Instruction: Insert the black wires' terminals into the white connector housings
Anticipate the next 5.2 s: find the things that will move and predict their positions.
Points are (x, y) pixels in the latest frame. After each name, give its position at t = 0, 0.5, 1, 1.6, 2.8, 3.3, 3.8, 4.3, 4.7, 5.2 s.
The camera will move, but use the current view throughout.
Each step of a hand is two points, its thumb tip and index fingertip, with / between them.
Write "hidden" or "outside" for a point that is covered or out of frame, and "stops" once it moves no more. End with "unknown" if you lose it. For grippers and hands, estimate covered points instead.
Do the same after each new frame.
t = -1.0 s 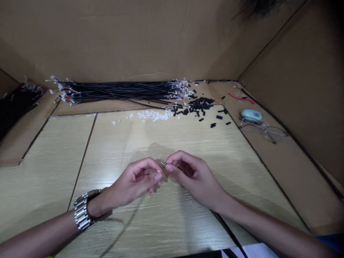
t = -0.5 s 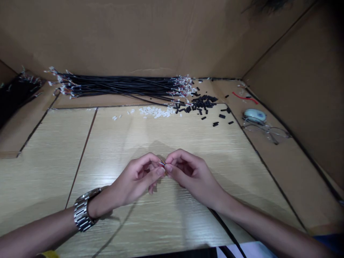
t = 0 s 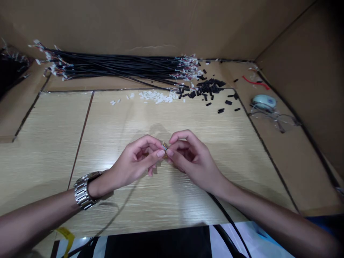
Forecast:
black cable with wire terminals: (221, 209) (224, 212) (227, 213) (225, 210) (230, 209) (233, 211) (230, 207) stops
left hand: (165, 153)/(164, 151) (164, 149)/(163, 150) (162, 156)/(160, 154) (163, 149)/(157, 152) (157, 149)/(156, 153) (160, 151)/(160, 156) (160, 150)/(158, 155) stops
right hand: (167, 151)/(170, 145) (166, 153)/(167, 151) (163, 156)/(165, 155) (163, 157)/(164, 158) (167, 155)/(169, 156) stops

